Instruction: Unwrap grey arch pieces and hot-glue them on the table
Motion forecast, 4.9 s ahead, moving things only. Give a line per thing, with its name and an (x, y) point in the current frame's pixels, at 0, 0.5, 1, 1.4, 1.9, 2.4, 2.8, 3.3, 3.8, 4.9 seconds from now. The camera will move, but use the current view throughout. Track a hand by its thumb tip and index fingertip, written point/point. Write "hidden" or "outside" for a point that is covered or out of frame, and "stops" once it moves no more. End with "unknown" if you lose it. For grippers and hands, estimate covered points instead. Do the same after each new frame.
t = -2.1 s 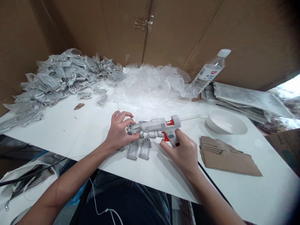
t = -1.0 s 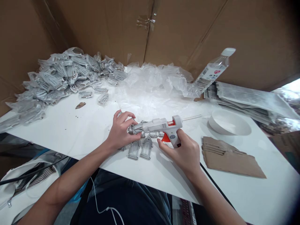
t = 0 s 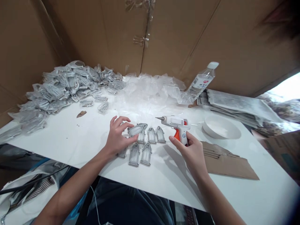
white hot glue gun: (178, 124) (191, 125) (194, 131) (191, 132) (186, 132) (192, 135) stops
grey arch piece: (136, 130) (123, 124) (109, 131) (101, 125) (104, 126) (114, 118) (119, 120) (121, 120) (121, 120) (115, 134)
grey arch piece: hidden hidden hidden (118, 128) (118, 128) (118, 128) (118, 128) (121, 128) (119, 126) (111, 138)
grey arch piece: (160, 134) (160, 134) (160, 134) (160, 134) (160, 134) (160, 134) (160, 133) (161, 131) (162, 130) (153, 133)
left hand: (137, 132)/(133, 129) (122, 129)/(119, 121) (108, 135)/(105, 128) (101, 127)/(97, 125) (104, 128)/(101, 125) (116, 120)/(112, 120) (120, 122)/(116, 123) (124, 123)/(118, 119) (120, 125)/(119, 117) (115, 139)/(116, 127)
right hand: (169, 135)/(180, 143) (186, 136)/(196, 140) (185, 140)/(196, 146) (186, 141)/(194, 147) (187, 141)/(190, 134) (162, 143)/(155, 126) (160, 143)/(154, 125) (162, 140)/(156, 124) (160, 140)/(158, 128) (152, 145)/(148, 130)

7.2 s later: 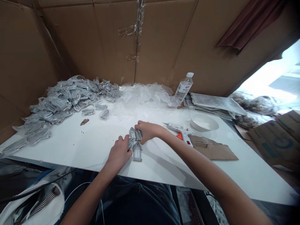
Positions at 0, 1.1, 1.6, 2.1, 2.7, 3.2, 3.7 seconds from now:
grey arch piece: (137, 152) (143, 150) (138, 152) (134, 152) (133, 153) (130, 154) (130, 153)
grey arch piece: (138, 134) (129, 133) (129, 133) (128, 132) hidden hidden hidden
left hand: (129, 149)/(129, 138) (142, 155)/(137, 141) (140, 157)/(137, 143) (140, 156)/(135, 145) (142, 157)/(135, 147) (138, 157)/(131, 147) (139, 157)/(132, 147)
right hand: (141, 145)/(137, 133) (135, 140)/(128, 132) (132, 140)/(130, 136) (129, 136)/(129, 134) unknown

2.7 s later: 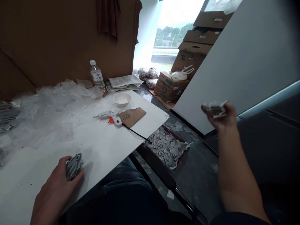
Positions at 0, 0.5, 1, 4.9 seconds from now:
left hand: (82, 164)/(72, 159) (80, 167)/(71, 162) (80, 167)/(70, 163) outside

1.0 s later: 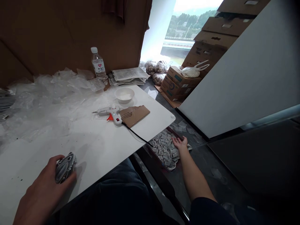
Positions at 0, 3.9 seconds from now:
left hand: (73, 165)/(64, 159) outside

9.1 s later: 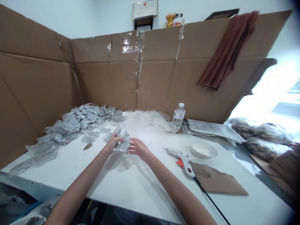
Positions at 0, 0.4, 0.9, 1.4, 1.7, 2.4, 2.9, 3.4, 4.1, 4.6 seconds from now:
bunch of wrapped grey arch pieces: (118, 133) (117, 142) (116, 142) (111, 139) (111, 139) (110, 139) (111, 139) (115, 138) (112, 148) (112, 148)
grey arch piece set: hidden hidden hidden (127, 147) (124, 148) (124, 151) stops
right hand: (130, 138)/(128, 140) (124, 139)/(123, 141) (123, 138)/(122, 140) (127, 137)/(128, 138) (123, 139)/(125, 139) (123, 130)/(124, 128) (129, 120)/(130, 121) (116, 135)/(117, 135) (124, 137)/(125, 138) unknown

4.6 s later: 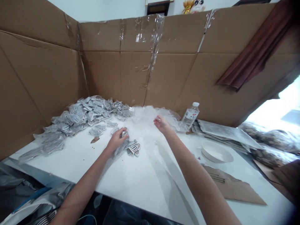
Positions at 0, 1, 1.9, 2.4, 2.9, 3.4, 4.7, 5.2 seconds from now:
grey arch piece set: hidden (132, 137) (134, 133) (147, 148) (146, 148) (145, 156) stops
left hand: (128, 136)/(128, 132) (126, 133)/(125, 130) (125, 135)/(124, 133) (124, 133)/(123, 131) (130, 132)/(128, 130) (130, 134)/(128, 133) (118, 136)/(116, 135) (121, 132)/(120, 131)

